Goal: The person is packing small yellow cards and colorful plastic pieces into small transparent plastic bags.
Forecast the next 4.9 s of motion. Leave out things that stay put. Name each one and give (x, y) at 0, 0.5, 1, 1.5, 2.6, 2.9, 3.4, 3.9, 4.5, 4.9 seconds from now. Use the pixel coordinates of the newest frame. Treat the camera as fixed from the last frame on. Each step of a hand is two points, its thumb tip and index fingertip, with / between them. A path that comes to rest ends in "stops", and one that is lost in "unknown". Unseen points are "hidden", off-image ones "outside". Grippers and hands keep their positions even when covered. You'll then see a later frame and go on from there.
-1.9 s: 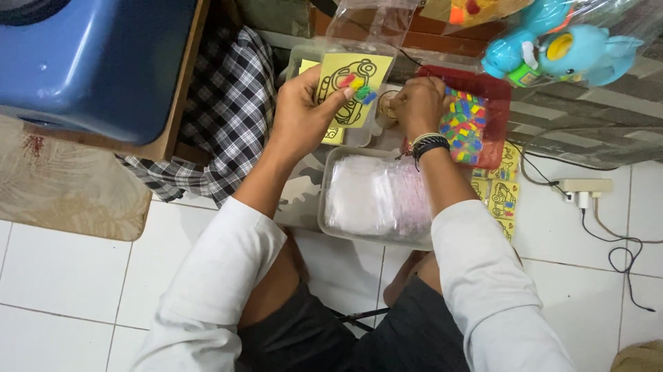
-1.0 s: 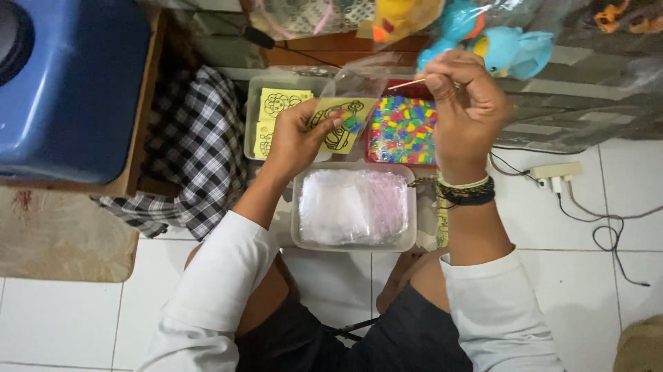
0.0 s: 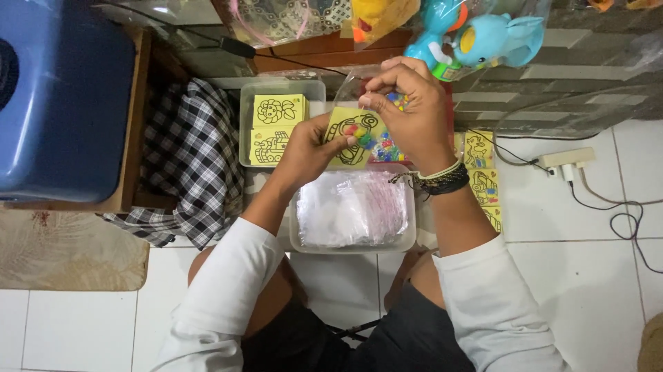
yellow card with car drawing: (350, 136) (347, 135) (346, 132) (350, 140) (349, 135) (340, 131) (342, 135) (343, 133) (350, 121) (395, 119)
small transparent plastic bag: (354, 116) (351, 112) (350, 115) (351, 121) (351, 112) (342, 114) (341, 131) (343, 131) (350, 121) (395, 119)
strip of colorful plastic pieces: (360, 135) (359, 134) (358, 132) (351, 152) (343, 153) (338, 147) (337, 152) (341, 151) (349, 144) (391, 146)
left hand: (353, 143)/(356, 131) (351, 138)/(354, 125) (352, 137)/(357, 124) (348, 117)/(353, 113) (341, 122)/(348, 102) (335, 117)/(337, 96) (333, 120)/(333, 104) (334, 117)/(331, 107) (334, 110)/(330, 103) (348, 123)/(347, 112)
right hand: (363, 101)/(372, 92) (358, 111)/(356, 104) (377, 109)/(381, 105) (364, 111)/(368, 90) (384, 86)/(382, 99) (374, 98)/(391, 45) (372, 111)/(371, 103) (377, 107)/(377, 109) (382, 109)/(387, 101) (425, 107)/(428, 103)

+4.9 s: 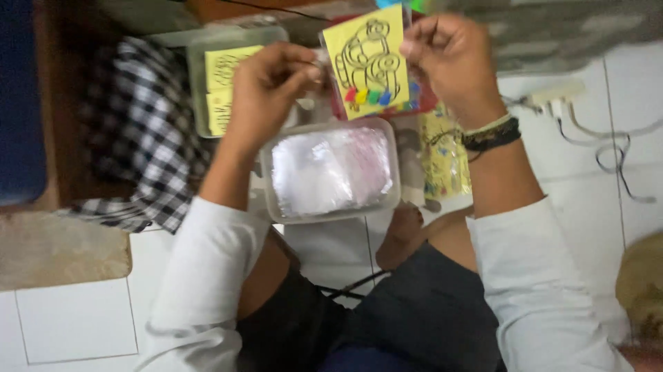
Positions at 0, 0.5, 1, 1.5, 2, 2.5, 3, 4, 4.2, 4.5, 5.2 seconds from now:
yellow card with car drawing: (368, 62) (519, 68) (495, 164) (504, 176) (475, 170) (475, 170) (475, 170) (475, 170) (475, 170) (475, 170) hidden
small transparent plastic bag: (368, 62) (519, 68) (495, 164) (504, 176) (475, 170) (475, 170) (475, 170) (475, 170) (475, 170) (475, 170) hidden
strip of colorful plastic pieces: (368, 97) (502, 91) (488, 192) (487, 193) (485, 193) hidden hidden hidden hidden hidden hidden
small transparent plastic bag: hidden hidden hidden hidden hidden (330, 168) (336, 147) (326, 100) (323, 109) (312, 90) (189, 43)
left hand: (314, 74)/(313, 60) (324, 85)/(325, 76) (314, 103)/(313, 92) (324, 107)/(324, 98) (328, 164)/(332, 155) (311, 162)/(315, 148) (313, 150)/(317, 147) (308, 118)/(309, 114) (305, 120)/(306, 116) (286, 106)/(284, 104) (149, 72)/(147, 85)
right hand: (404, 46)/(407, 40) (535, 67)/(536, 70) (500, 164)/(498, 162) (473, 190)/(468, 188) (501, 144)/(505, 152) (382, 115)/(379, 115) (341, 152)/(333, 115) (328, 114)/(334, 76) (320, 123)/(322, 103) (323, 89)/(323, 83) (236, 66)/(247, 69)

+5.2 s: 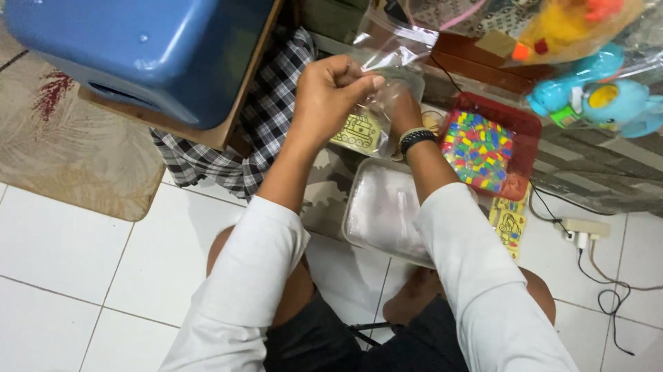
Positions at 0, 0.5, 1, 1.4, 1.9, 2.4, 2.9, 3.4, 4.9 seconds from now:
small transparent plastic bag: (388, 67) (388, 67) (385, 66) (387, 61) (403, 78) (451, 136) (453, 147) (457, 138) (463, 149)
yellow card with flower drawing: hidden hidden hidden hidden (459, 141) (580, 118) (558, 113) (547, 118) (473, 166)
left hand: (378, 81)/(368, 89) (371, 75)/(362, 82) (368, 73)/(361, 80) (369, 70)/(364, 71) (401, 89)/(392, 92) (461, 145)/(461, 141) (484, 157)/(485, 146) (491, 155)/(497, 150) (488, 171)/(491, 154)
right hand: (379, 93)/(380, 97) (379, 83)/(370, 82) (382, 84)/(381, 88) (406, 88)/(405, 89) (494, 139)/(501, 127) (620, 134)/(613, 143) (598, 127)/(596, 128) (588, 132)/(603, 108) (513, 144)/(512, 141)

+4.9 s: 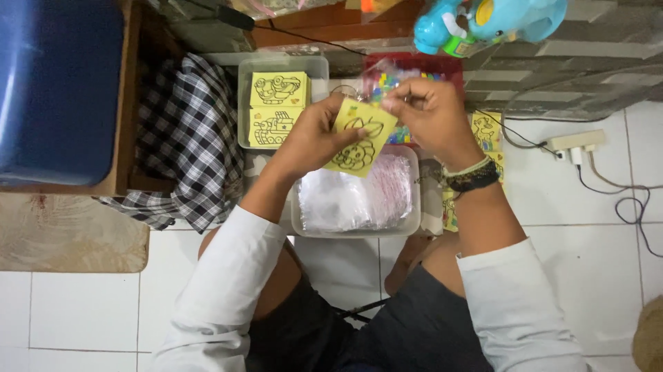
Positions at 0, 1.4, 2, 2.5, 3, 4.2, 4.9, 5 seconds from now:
small transparent plastic bag: (365, 119) (353, 98) (363, 107) (317, 81) (270, 71) (292, 67) (353, 112) (352, 112)
yellow card with flower drawing: (357, 136) (344, 117) (358, 121) (315, 105) (274, 97) (292, 96) (345, 129) (346, 128)
strip of colorful plastic pieces: hidden (431, 48) (382, 99) (327, 103) (286, 95) (302, 92) (354, 127) (356, 126)
wooden toothpick: hidden hidden hidden hidden hidden (354, 76) (370, 89) (359, 99)
left hand: (367, 138)/(367, 121) (335, 120)/(336, 109) (351, 126)/(353, 114) (312, 109)/(310, 91) (271, 100)/(267, 82) (285, 98)/(284, 83) (338, 131)/(335, 128) (340, 132)/(338, 128)
right hand: (385, 103)/(384, 100) (443, 51)/(443, 38) (391, 93)/(386, 81) (398, 42)/(400, 32) (348, 101)/(349, 99) (367, 66)/(363, 59) (382, 78)/(392, 72) (373, 87)/(377, 77)

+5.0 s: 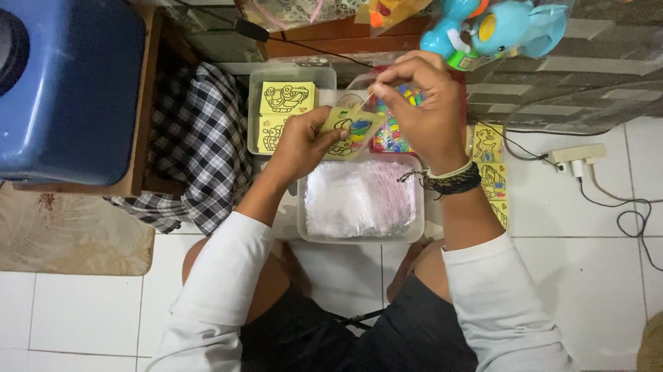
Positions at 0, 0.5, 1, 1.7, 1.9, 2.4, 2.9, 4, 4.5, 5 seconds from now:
small transparent plastic bag: (356, 117) (354, 114) (351, 109) (350, 107) (355, 98) (358, 102) (351, 111) (382, 121) (413, 111) (521, 162)
yellow card with flower drawing: (350, 132) (350, 129) (347, 128) (347, 123) (352, 121) (355, 128) (348, 125) (381, 123) (413, 111) (521, 162)
strip of colorful plastic pieces: (359, 130) (360, 132) (354, 128) (343, 136) (351, 136) (348, 150) (344, 144) (384, 144) (423, 137) (522, 180)
wooden toothpick: (364, 103) (350, 108) hidden hidden hidden hidden hidden hidden hidden hidden
left hand: (344, 136)/(342, 131) (347, 133)/(351, 123) (348, 132)/(349, 108) (332, 102)/(342, 98) (325, 96)/(322, 74) (351, 110)/(348, 78) (343, 109)/(344, 92) (359, 117)/(355, 112) (360, 110)/(362, 101) (329, 122)/(325, 115)
right hand: (377, 92)/(381, 83) (357, 98)/(353, 100) (369, 110)/(373, 107) (367, 99)/(367, 99) (374, 92)/(370, 95) (386, 74)/(379, 93) (375, 85)/(393, 42) (407, 96)/(404, 101) (441, 107)/(445, 96) (540, 164)/(542, 162)

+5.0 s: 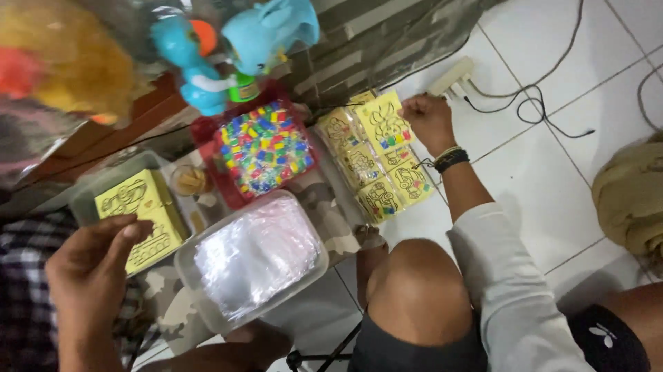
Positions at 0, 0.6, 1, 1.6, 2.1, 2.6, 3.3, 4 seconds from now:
small transparent plastic bag: (385, 122) (387, 149) (378, 143) stops
yellow card with flower drawing: (385, 122) (387, 149) (378, 143) stops
strip of colorful plastic pieces: (394, 139) (394, 160) (385, 154) stops
small transparent plastic bag: hidden hidden hidden (252, 231) (239, 230) (206, 211) (189, 203) (194, 224)
left hand: (134, 231)/(129, 225) (143, 250)/(138, 242) (227, 268)/(228, 252) (236, 258)/(231, 243) (211, 263)/(218, 248) (145, 269)/(158, 252) (166, 248)/(168, 241) (160, 263)/(159, 259)
right hand: (402, 114)/(404, 110) (399, 140)/(402, 136) (362, 87)/(359, 83) (237, 227)/(233, 213) (233, 230)/(226, 213) (195, 195)/(195, 187) (151, 246)/(137, 213) (168, 246)/(167, 239)

